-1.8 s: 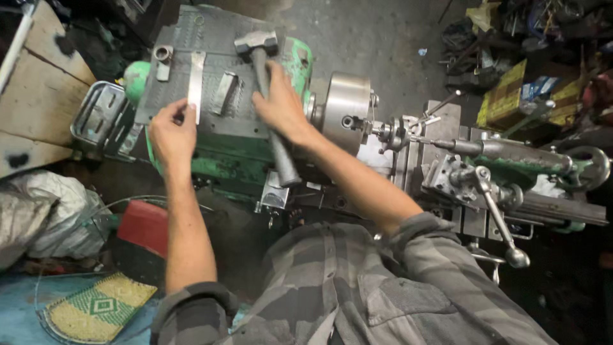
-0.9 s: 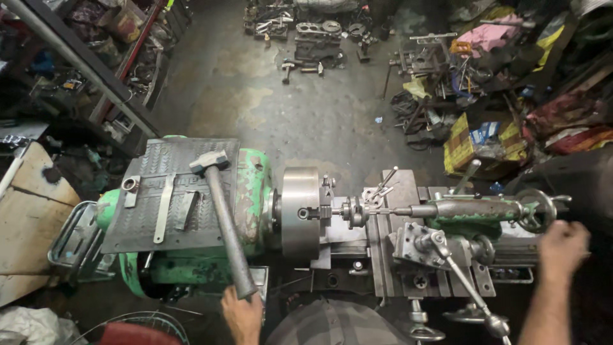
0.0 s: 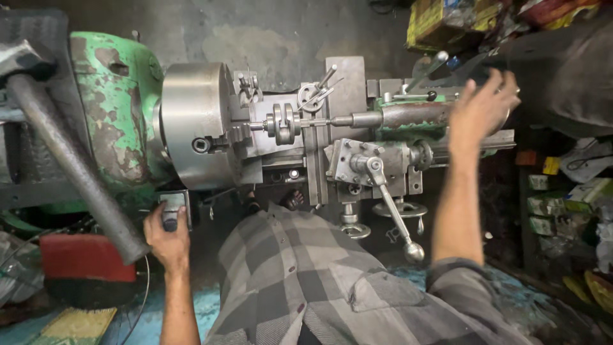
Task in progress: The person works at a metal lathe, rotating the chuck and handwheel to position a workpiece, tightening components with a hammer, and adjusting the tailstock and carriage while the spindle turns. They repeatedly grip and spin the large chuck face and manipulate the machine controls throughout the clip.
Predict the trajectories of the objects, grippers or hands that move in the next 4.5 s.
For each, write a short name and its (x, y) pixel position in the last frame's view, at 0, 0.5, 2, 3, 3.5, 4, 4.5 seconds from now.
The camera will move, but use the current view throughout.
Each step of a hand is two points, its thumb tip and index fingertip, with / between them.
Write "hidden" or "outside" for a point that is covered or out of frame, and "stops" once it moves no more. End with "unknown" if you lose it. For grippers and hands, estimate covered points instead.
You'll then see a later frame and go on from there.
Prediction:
large steel lathe chuck: (199, 126) (199, 126) (230, 175) (243, 214) (243, 214) (243, 214) (242, 221)
small crankshaft with connecting rod: (284, 124) (284, 124) (284, 124) (284, 124) (284, 124) (284, 124) (325, 214)
spoked tailstock handwheel: (500, 103) (497, 135) (510, 146) (479, 123) stops
small lock lever with black knob: (414, 97) (421, 118) (433, 132) (445, 153) (448, 170) (452, 179) (445, 175)
black rotary switch knob: (170, 220) (177, 243) hidden (232, 278) (211, 293) (211, 297) hidden
left hand: (182, 210)/(165, 204) (192, 235)/(161, 219) (206, 185)/(211, 155) (240, 265)/(231, 262) (220, 283)/(199, 279) (221, 287)/(199, 284) (235, 265)/(216, 246)
right hand: (467, 82)/(486, 74) (431, 118)/(435, 113) (529, 157)/(526, 148) (477, 162)/(479, 153) (478, 181)/(475, 178) (481, 188)/(477, 185) (473, 182)/(469, 178)

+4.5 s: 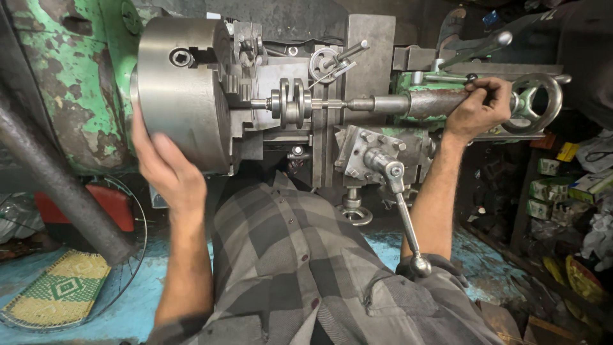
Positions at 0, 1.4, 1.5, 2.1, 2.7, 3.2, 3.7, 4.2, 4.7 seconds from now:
steel sledge hammer: (40, 161) (40, 161) outside (207, 26) (293, 71) (394, 36) (252, 13) outside outside
flat metal strip: hidden outside outside outside (220, 22) (227, 20) (90, 2) outside outside
large steel lathe chuck: (184, 96) outside stops
small crankshaft with connecting rod: (291, 103) outside stops
small lock lever with black knob: (448, 79) hidden hidden outside stops
left hand: (163, 137)/(139, 110) outside outside outside (209, 61)/(213, 57) (212, 58)/(216, 57) (86, 49)/(91, 45) outside outside
right hand: (481, 90)/(477, 85) (31, 51)/(56, 65) (21, 51)/(45, 61) (204, 126)/(213, 98) (280, 72)/(283, 67) (440, 192)/(458, 142) (236, 21)/outside outside (248, 21)/outside

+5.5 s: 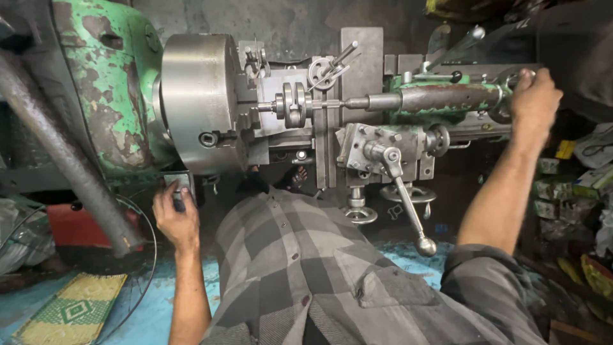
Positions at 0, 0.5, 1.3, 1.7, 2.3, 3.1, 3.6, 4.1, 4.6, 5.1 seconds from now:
large steel lathe chuck: (201, 103) (201, 103) (201, 103) (201, 103) (201, 103) (208, 76) (206, 70) (209, 65) (206, 67) (200, 89)
small crankshaft with connecting rod: (293, 105) (293, 105) (293, 105) (293, 105) (293, 105) (293, 105) (293, 105) (294, 81) (294, 79) (292, 97)
spoked tailstock handwheel: (513, 94) (520, 94) (520, 94) (521, 89) (518, 83) (514, 70) stops
black rotary switch knob: (178, 200) (176, 197) (180, 200) (189, 191) (182, 183) hidden hidden hidden hidden hidden
left hand: (185, 190)/(175, 183) (186, 189)/(159, 177) (200, 199)/(162, 180) (204, 188)/(168, 175) (194, 177)/(165, 167) (163, 60)/(176, 37) (159, 57)/(172, 36) (166, 65)/(163, 34) (167, 78)/(140, 69) (220, 160)/(226, 156)
right hand: (528, 70)/(534, 77) (484, 67)/(492, 56) (491, 72)/(487, 65) (539, 94)/(550, 86) (534, 71)/(539, 70) (467, 71)/(460, 64) (467, 64)/(459, 59) stops

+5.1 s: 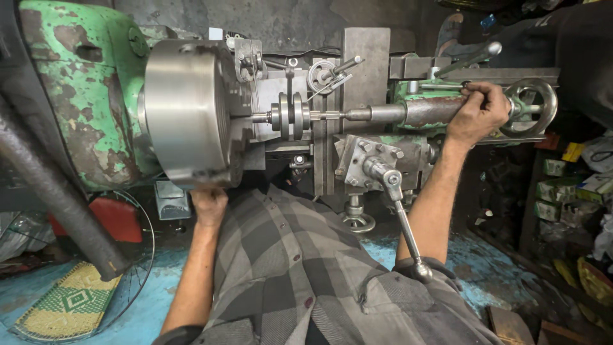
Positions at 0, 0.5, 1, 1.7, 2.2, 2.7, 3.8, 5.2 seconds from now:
steel sledge hammer: (40, 176) (40, 176) (40, 176) (40, 176) (40, 176) (40, 176) (261, 244) outside
short steel wedge: hidden hidden hidden hidden outside outside outside (285, 88)
large steel lathe chuck: (192, 113) (190, 112) (192, 106) (191, 107) (191, 115) (194, 116) (173, 108) (173, 108)
small crankshaft with connecting rod: (290, 116) (290, 116) (289, 110) (289, 106) (288, 109) (272, 108) stops
left hand: (214, 182)/(220, 178) (180, 172)/(167, 156) (148, 67)/(131, 44) (199, 177)/(182, 179) (183, 164)/(177, 151) (180, 151)/(175, 141) (2, 127)/outside (281, 107)/(281, 87)
right hand: (479, 93)/(471, 89) (481, 93)/(472, 87) (480, 88)/(470, 85) (478, 89)/(470, 84) (464, 100)/(469, 74) (237, 300)/(216, 266) (246, 263)/(241, 232) outside

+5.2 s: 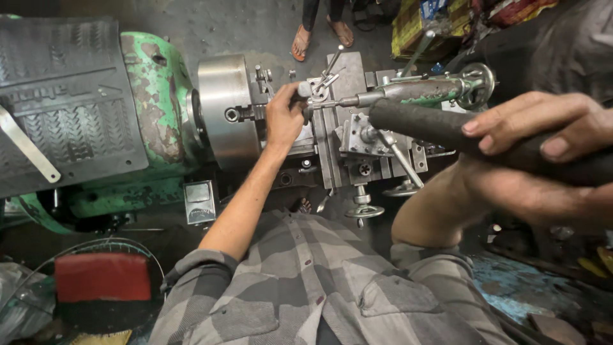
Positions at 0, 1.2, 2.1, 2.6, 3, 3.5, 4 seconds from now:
steel sledge hammer: (536, 149) (158, 116) (115, 123) stops
short steel wedge: (304, 91) (55, 113) (51, 137) stops
left hand: (303, 103)/(302, 85) (61, 119)/(27, 104) (195, 209)/(175, 204) (198, 203)/(184, 199) (207, 209)/(175, 200) (209, 211)/(175, 201) (213, 211)/(184, 200)
right hand: (603, 188)/(545, 134) (150, 126)/(143, 84) (498, 86)/(503, 79) (482, 68)/(480, 76) (432, 78)/(433, 66) (437, 81)/(430, 76) (438, 81)/(431, 76)

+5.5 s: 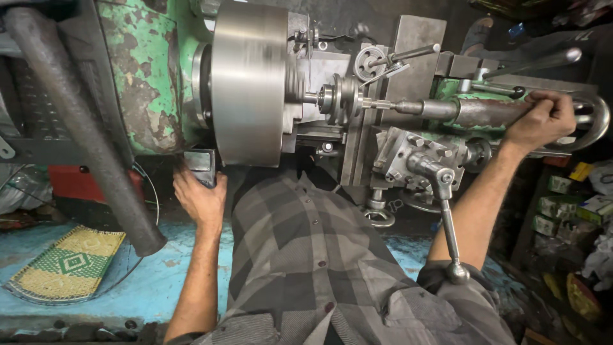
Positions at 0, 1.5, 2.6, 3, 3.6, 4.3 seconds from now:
left hand: (219, 173)/(179, 158) (282, 146)/(267, 132) (275, 146)/(269, 141) (196, 160)/(178, 155) (210, 166)/(176, 146) (216, 164)/(192, 148)

